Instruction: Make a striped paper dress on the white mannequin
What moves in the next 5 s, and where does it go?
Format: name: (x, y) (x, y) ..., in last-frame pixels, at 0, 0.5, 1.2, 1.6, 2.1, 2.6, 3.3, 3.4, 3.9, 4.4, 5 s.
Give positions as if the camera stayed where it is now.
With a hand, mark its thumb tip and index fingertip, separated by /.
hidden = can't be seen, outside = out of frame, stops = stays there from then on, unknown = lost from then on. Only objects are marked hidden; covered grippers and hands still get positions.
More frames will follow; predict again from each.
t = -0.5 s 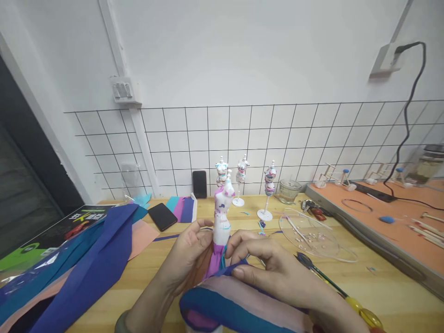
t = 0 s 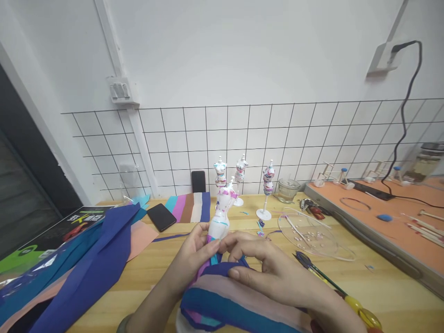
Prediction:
white mannequin with long striped paper skirt: (215, 246) (207, 242) (218, 251) (218, 247) (218, 250) (219, 253) (220, 251) (220, 251) (221, 251) (218, 254) (217, 253)
blue, pink and teal striped paper piece: (239, 300) (245, 275) (250, 278) (246, 283) (252, 280) (249, 276) (251, 275) (251, 275) (247, 275) (246, 276) (249, 281)
left hand: (221, 238)/(221, 230) (208, 228)/(220, 219) (227, 243)/(227, 231) (226, 241)/(223, 223) (227, 240)/(226, 228) (228, 247)/(227, 228) (230, 251)/(230, 227) (229, 248)/(229, 225) (224, 237)/(229, 226) (222, 240)/(226, 232) (220, 241)/(221, 233)
right hand: (230, 275)/(228, 276) (238, 249)/(238, 257) (237, 249)/(241, 253) (235, 251)/(238, 257) (231, 247)/(240, 255) (233, 244)/(239, 254) (234, 244)/(240, 254) (233, 244)/(240, 254) (232, 244)/(238, 254) (230, 248)/(235, 258) (233, 250)/(225, 251)

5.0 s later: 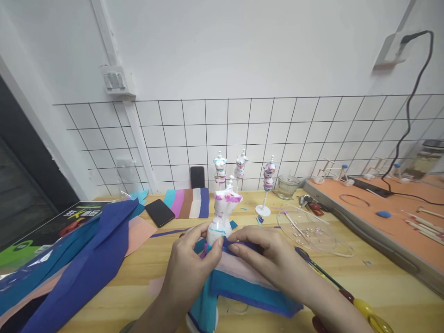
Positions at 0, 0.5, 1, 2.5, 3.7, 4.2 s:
white mannequin with long striped paper skirt: (216, 250) (218, 249) (218, 249) (222, 248) (216, 246) (208, 245)
blue, pink and teal striped paper piece: (248, 277) (250, 278) (250, 281) (250, 275) (239, 269) (221, 247)
left hand: (219, 237)/(220, 230) (221, 237)/(222, 230) (220, 237)/(222, 229) (226, 241)/(228, 235) (222, 230)/(219, 234) (214, 223)/(211, 230)
right hand: (232, 247)/(225, 248) (232, 243)/(234, 249) (229, 259)/(238, 260) (235, 241)/(240, 250) (233, 244)/(238, 238) (220, 273)/(207, 275)

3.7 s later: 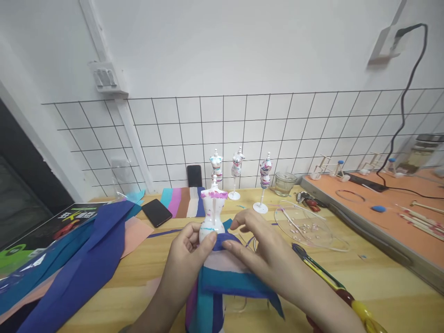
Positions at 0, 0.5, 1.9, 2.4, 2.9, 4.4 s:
blue, pink and teal striped paper piece: (234, 268) (216, 247) (231, 272) (229, 266) (225, 263) (230, 265)
left hand: (217, 230)/(214, 234) (208, 223)/(207, 230) (215, 233)/(219, 223) (217, 237)/(215, 216) (216, 235)/(210, 214) (215, 234)/(206, 215)
right hand: (228, 244)/(233, 237) (214, 274)/(202, 275) (227, 242)/(236, 252) (223, 240)/(239, 252) (223, 240)/(239, 251) (224, 240)/(221, 247)

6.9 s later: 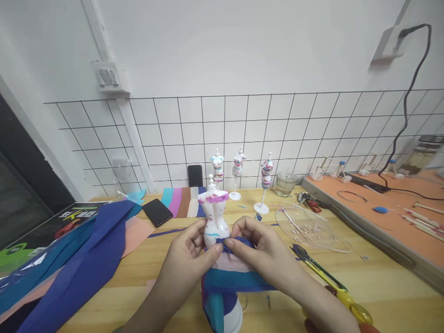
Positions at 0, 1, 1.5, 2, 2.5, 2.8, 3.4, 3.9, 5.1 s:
white mannequin with long striped paper skirt: (217, 247) (205, 243) (199, 240) (197, 238) (210, 247) (212, 247) (210, 248) (211, 249) (212, 254)
blue, pink and teal striped paper piece: (233, 266) (216, 242) (211, 244) (209, 246) (223, 273) (224, 271) (224, 268) (225, 274) (227, 278)
left hand: (225, 242)/(221, 222) (212, 224)/(206, 218) (206, 219)/(201, 216) (203, 218)/(201, 210) (218, 241)/(222, 222) (219, 240)/(223, 218) (222, 251)/(220, 232) (222, 253)/(221, 228) (225, 255)/(225, 227)
right hand: (225, 240)/(233, 242) (217, 271)/(203, 250) (223, 275)/(203, 260) (216, 287)/(199, 278) (222, 241)/(228, 248) (220, 244)/(230, 254) (222, 242)/(225, 250) (224, 251)/(221, 257) (224, 249)/(229, 254)

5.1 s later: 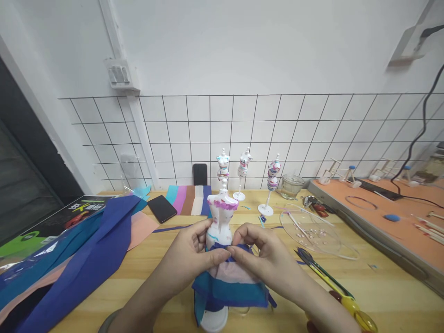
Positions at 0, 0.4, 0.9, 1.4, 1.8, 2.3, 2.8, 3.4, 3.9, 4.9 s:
white mannequin with long striped paper skirt: (219, 252) (212, 242) (205, 236) (205, 235) (213, 245) (217, 251) (219, 251) (216, 249) (220, 251) (222, 255)
blue, pink and teal striped paper piece: (232, 277) (221, 260) (212, 252) (210, 258) (220, 278) (231, 283) (234, 280) (235, 281) (230, 288) (236, 288)
left hand: (232, 253)/(232, 226) (223, 234)/(219, 218) (216, 220)/(215, 212) (213, 225)/(214, 213) (222, 237)/(216, 220) (227, 248)/(217, 223) (227, 256)/(219, 221) (225, 249)/(218, 220) (225, 255)/(223, 221) (228, 258)/(224, 225)
right hand: (230, 248)/(235, 252) (231, 251)/(228, 231) (226, 283)/(210, 276) (234, 262)/(222, 249) (230, 246)/(227, 246) (226, 260)/(234, 265) (231, 254)/(233, 264) (233, 253)/(230, 259) (230, 274)/(231, 276) (230, 265)/(236, 269)

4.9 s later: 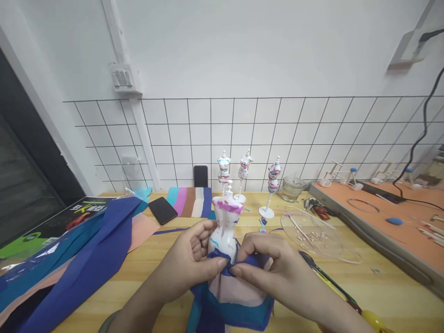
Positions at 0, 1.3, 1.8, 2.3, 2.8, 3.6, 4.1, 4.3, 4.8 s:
white mannequin with long striped paper skirt: (222, 258) (225, 257) (210, 239) (205, 236) (208, 237) (219, 254) (221, 257) stops
blue, pink and teal striped paper piece: (236, 291) (237, 288) (219, 258) (210, 252) (211, 262) (229, 282) (233, 284) (233, 283) (239, 292)
left hand: (228, 261)/(224, 227) (232, 257)/(230, 226) (217, 226)/(216, 215) (213, 220)/(212, 215) (213, 225)/(215, 214) (224, 252)/(223, 214) (229, 261)/(231, 232) (226, 259)/(224, 220) (230, 263)/(224, 226)
right hand: (231, 268)/(237, 272) (233, 260)/(239, 262) (228, 276)/(222, 242) (229, 279)/(213, 272) (235, 277)/(217, 265) (225, 255)/(234, 261) (228, 256)/(236, 260) (230, 259)/(235, 264) (235, 268)/(235, 273)

